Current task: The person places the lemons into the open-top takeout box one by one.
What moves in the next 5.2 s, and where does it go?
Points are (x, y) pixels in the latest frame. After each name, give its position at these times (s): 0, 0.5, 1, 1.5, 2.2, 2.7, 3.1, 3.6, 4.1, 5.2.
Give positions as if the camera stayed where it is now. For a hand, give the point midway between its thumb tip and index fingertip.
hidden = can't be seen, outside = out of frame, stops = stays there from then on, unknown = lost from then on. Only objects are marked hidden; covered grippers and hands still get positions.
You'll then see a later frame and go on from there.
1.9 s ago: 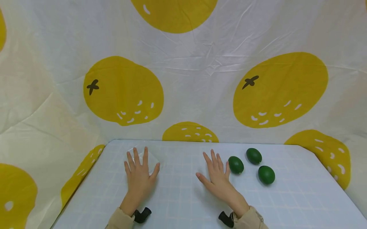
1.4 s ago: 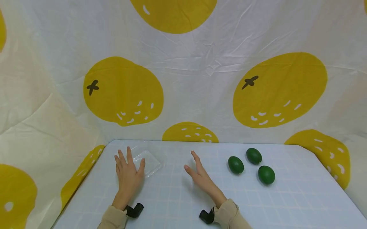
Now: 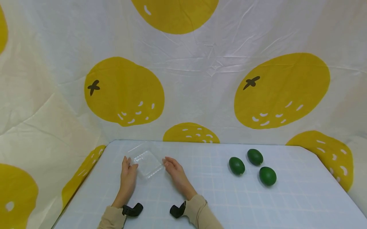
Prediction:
clear plastic takeout box: (146, 162) (148, 163) (152, 165) (158, 169) (173, 170) (189, 172) (201, 172) (205, 172) stops
left hand: (127, 161) (128, 162) (134, 162) (141, 164) (157, 164) unknown
right hand: (164, 162) (162, 166) (167, 170) (173, 174) (189, 177) (205, 180) (217, 181) (221, 181) (221, 181) (244, 163)

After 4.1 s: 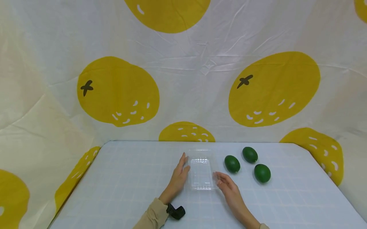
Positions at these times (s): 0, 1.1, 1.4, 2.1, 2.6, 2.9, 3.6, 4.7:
green lemon: (232, 164) (232, 164) (232, 164) (231, 164) (231, 164) (231, 164) (230, 162) (211, 151)
left hand: (186, 160) (194, 169) (196, 171) unknown
right hand: (217, 179) (239, 160) (232, 159) (231, 161) (230, 164) (229, 164) (229, 161) (209, 150)

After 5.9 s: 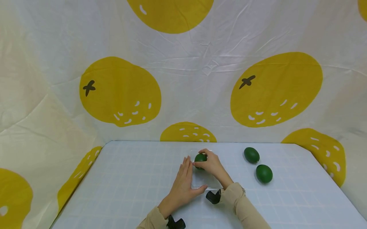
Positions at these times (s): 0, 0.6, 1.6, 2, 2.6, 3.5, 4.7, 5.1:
right hand: (196, 160) (195, 162) (197, 162) (197, 162) (198, 162) (231, 150) (267, 168) (262, 172)

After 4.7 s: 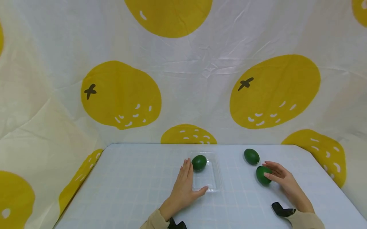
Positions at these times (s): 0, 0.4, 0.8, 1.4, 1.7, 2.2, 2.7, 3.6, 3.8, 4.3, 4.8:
green lemon: (264, 175) (264, 175) (264, 175) (259, 174) (251, 175) (238, 171) (224, 163) (210, 168) (210, 169) (209, 172) (209, 172)
right hand: (267, 169) (262, 174) (261, 173) (257, 174) (250, 174) (236, 171) (222, 163) (207, 170) stops

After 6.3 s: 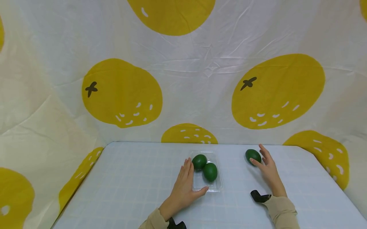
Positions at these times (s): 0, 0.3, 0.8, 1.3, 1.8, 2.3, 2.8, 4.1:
green lemon: (253, 157) (252, 157) (250, 159) (248, 162) (245, 165) (240, 165) (234, 159) (202, 174)
right hand: (256, 152) (252, 156) (250, 159) (247, 163) (243, 166) (238, 165) (232, 159) (197, 177)

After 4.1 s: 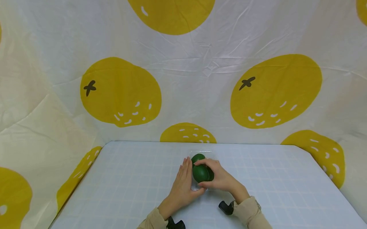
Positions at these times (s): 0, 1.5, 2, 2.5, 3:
right hand: (197, 176) (197, 185) (196, 182) stops

